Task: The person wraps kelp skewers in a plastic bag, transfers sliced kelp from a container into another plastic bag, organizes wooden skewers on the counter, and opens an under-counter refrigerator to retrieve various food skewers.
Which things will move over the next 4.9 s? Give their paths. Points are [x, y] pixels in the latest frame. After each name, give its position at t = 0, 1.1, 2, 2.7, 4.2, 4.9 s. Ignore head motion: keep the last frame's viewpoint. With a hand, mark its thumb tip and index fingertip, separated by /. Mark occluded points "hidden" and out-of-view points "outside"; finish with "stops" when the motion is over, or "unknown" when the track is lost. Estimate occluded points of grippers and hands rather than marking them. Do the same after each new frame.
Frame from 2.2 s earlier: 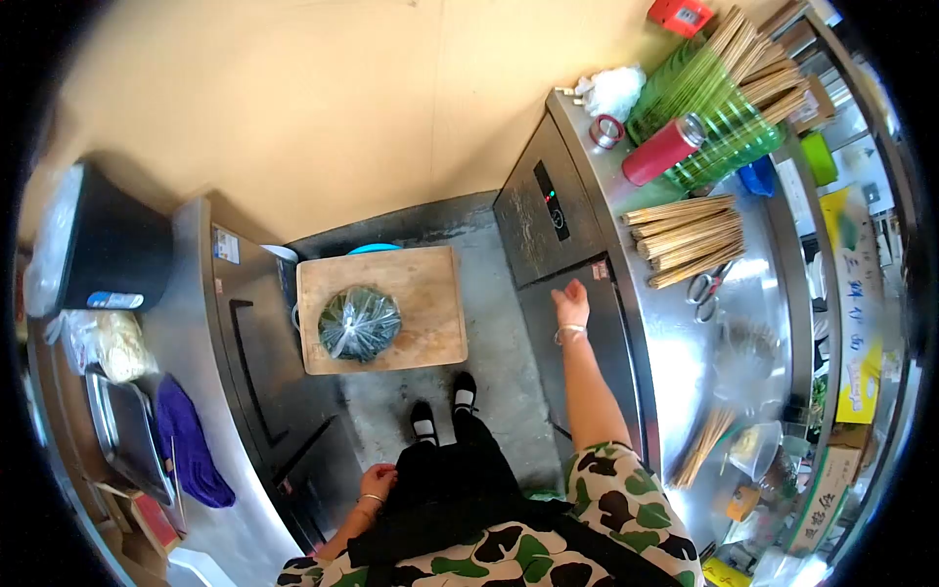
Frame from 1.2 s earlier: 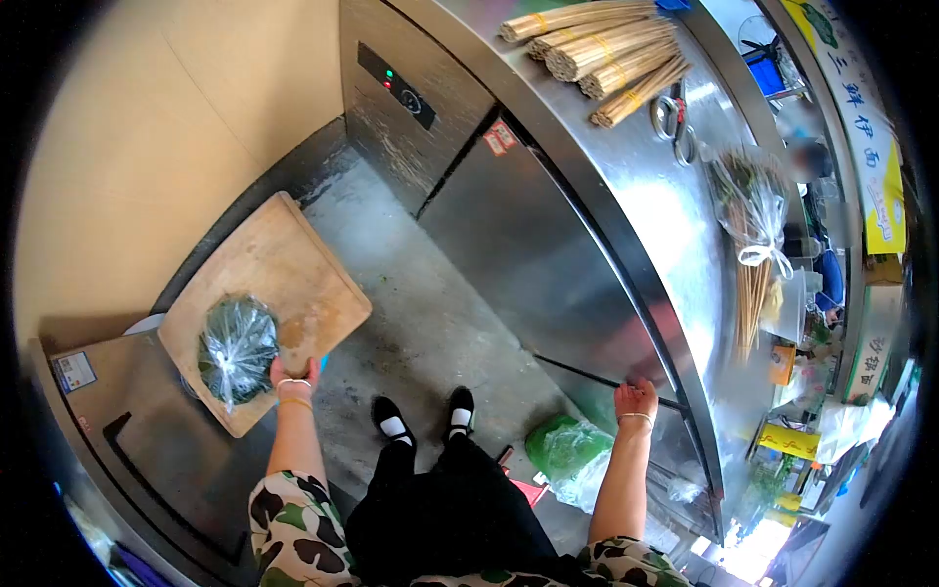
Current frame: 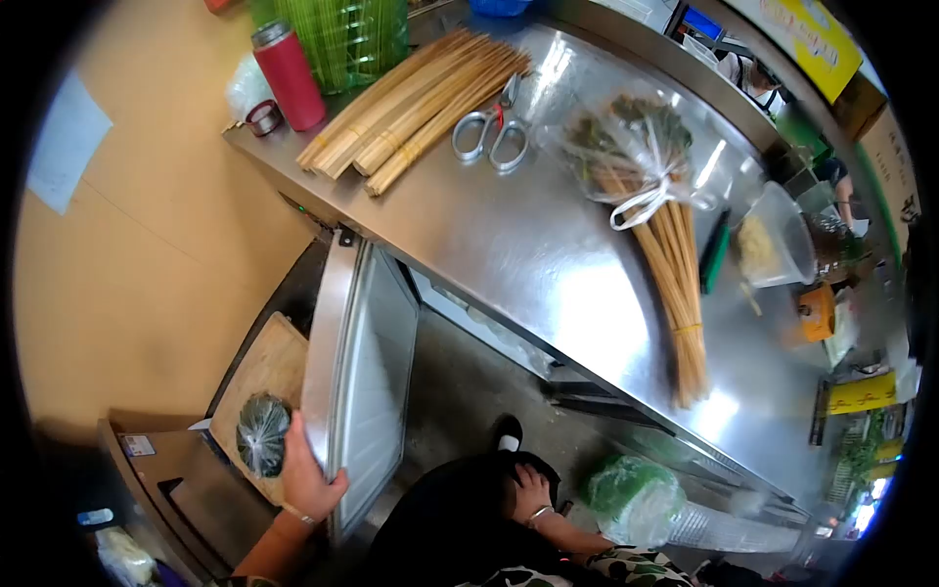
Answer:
stainless steel refrigerator door: [359, 379] [354, 369] [339, 380] stops
bagged bundle of green kelp skewers: [656, 220] [666, 227] [630, 334] [458, 395] [449, 385] [447, 386]
left hand: [336, 470]/[294, 413] [299, 513]/[321, 501] [332, 580]/[338, 577] [463, 428]/[468, 415] [448, 388]/[461, 384] [445, 391]/[456, 386]
right hand: [502, 498]/[507, 472] [688, 331]/[724, 308] [601, 447]/[618, 432] [458, 469]/[465, 452] [528, 365]/[527, 353] [549, 356]/[560, 338]

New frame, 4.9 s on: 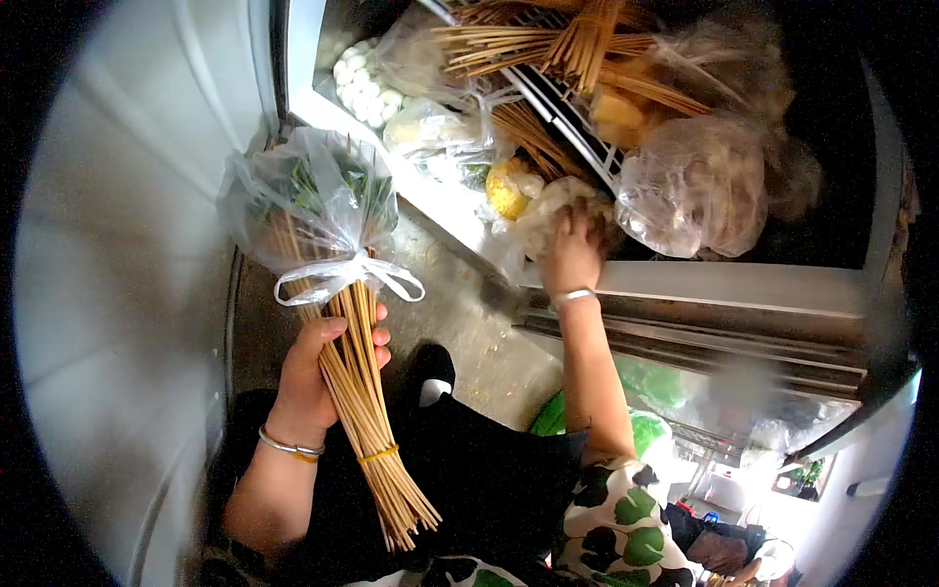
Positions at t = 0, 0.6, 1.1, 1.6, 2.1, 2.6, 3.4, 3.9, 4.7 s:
bagged bundle of green kelp skewers: [337, 301] [354, 291] [354, 302] [335, 302] [335, 283] [331, 286] [323, 302] [314, 329] [346, 302]
bagged bundle of pale food skewers: [484, 103] [484, 103] [484, 103] [484, 103] [486, 98] [485, 83] [441, 202] [435, 160] hidden
left hand: [338, 322]/[367, 301] [355, 331]/[379, 306] [359, 340]/[383, 319] [349, 337]/[367, 313] [355, 332]/[368, 318] [347, 327]/[361, 312] [349, 355]/[363, 330] [330, 384]/[347, 358] [349, 325]/[369, 329]
right hand: [546, 239]/[571, 206] [565, 251]/[570, 237] [585, 201]/[583, 192] [572, 210]/[589, 189] [520, 151]/[535, 118] [537, 124]/[558, 108] [462, 282]/[472, 259] [474, 257]/[485, 229] unknown

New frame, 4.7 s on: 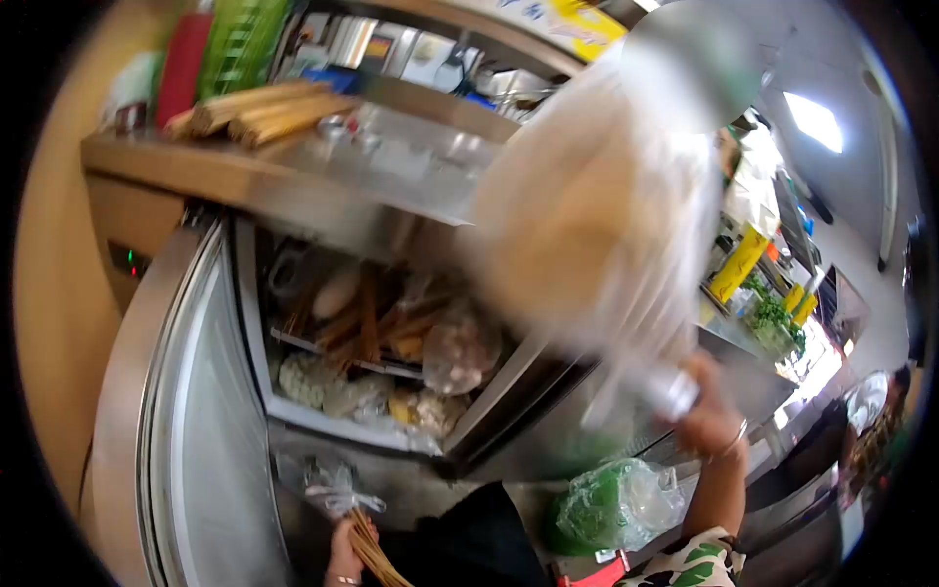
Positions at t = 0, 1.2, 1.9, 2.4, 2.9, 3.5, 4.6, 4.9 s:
bagged bundle of green kelp skewers: [343, 506] [320, 499] [323, 503] [321, 501] [322, 505] [326, 508] [344, 508] [344, 508]
bagged bundle of pink meat skewers: hidden hidden hidden hidden [354, 332] [362, 351] [386, 414] [391, 417]
left hand: [351, 517]/[363, 516] [348, 527]/[326, 522] [350, 531]/[321, 525] [347, 528]/[321, 524] [347, 531]/[321, 522] [345, 531]/[321, 523] [362, 527]/[344, 521] [364, 526]/[345, 520]
right hand: [655, 407]/[661, 370] [381, 341]/[383, 338] [375, 348]/[378, 354] [376, 357]/[379, 365] [382, 342]/[379, 350] [381, 346]/[378, 348] [404, 461]/[403, 447] [411, 466]/[409, 452]

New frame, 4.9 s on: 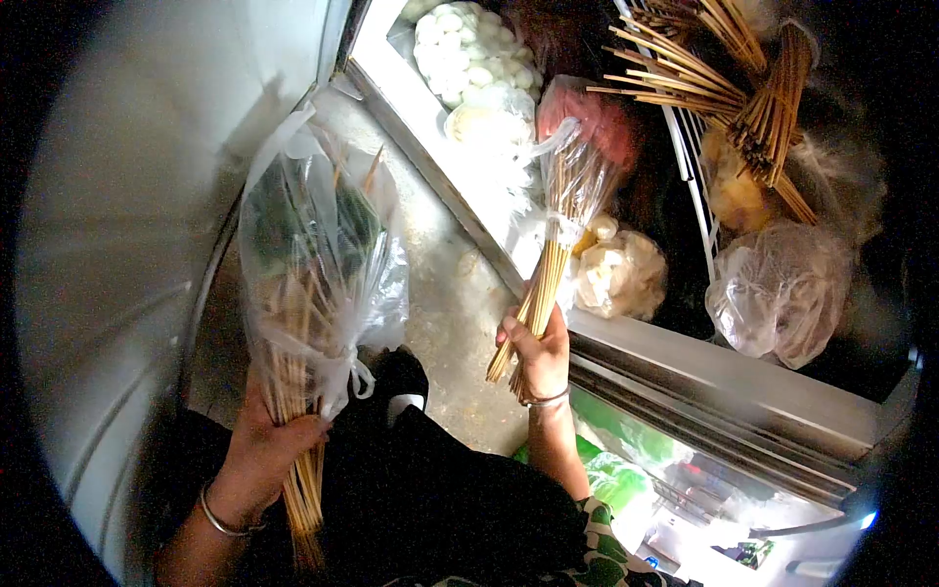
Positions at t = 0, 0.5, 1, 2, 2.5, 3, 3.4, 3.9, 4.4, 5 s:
bagged bundle of green kelp skewers: [308, 338] [303, 340] [304, 351] [302, 342] [304, 353] [319, 340] [307, 298] [304, 307] [355, 327] [357, 328]
bagged bundle of pink meat skewers: [566, 213] [573, 243] [574, 366] hidden hidden hidden hidden hidden hidden hidden
bagged bundle of dark food skewers: hidden hidden hidden hidden hidden hidden hidden [632, 121] [619, 235] [627, 226]
left hand: [322, 426]/[295, 362] [308, 424]/[288, 358] [304, 406]/[302, 367] [303, 393]/[309, 360] [304, 382]/[313, 377] [326, 421]/[303, 374] [308, 389]/[278, 345] [304, 398]/[281, 351] [359, 403]/[330, 347] [361, 408]/[336, 351]
right hand: [508, 323]/[523, 290] [516, 381]/[530, 355] [575, 512]/[596, 470] unknown

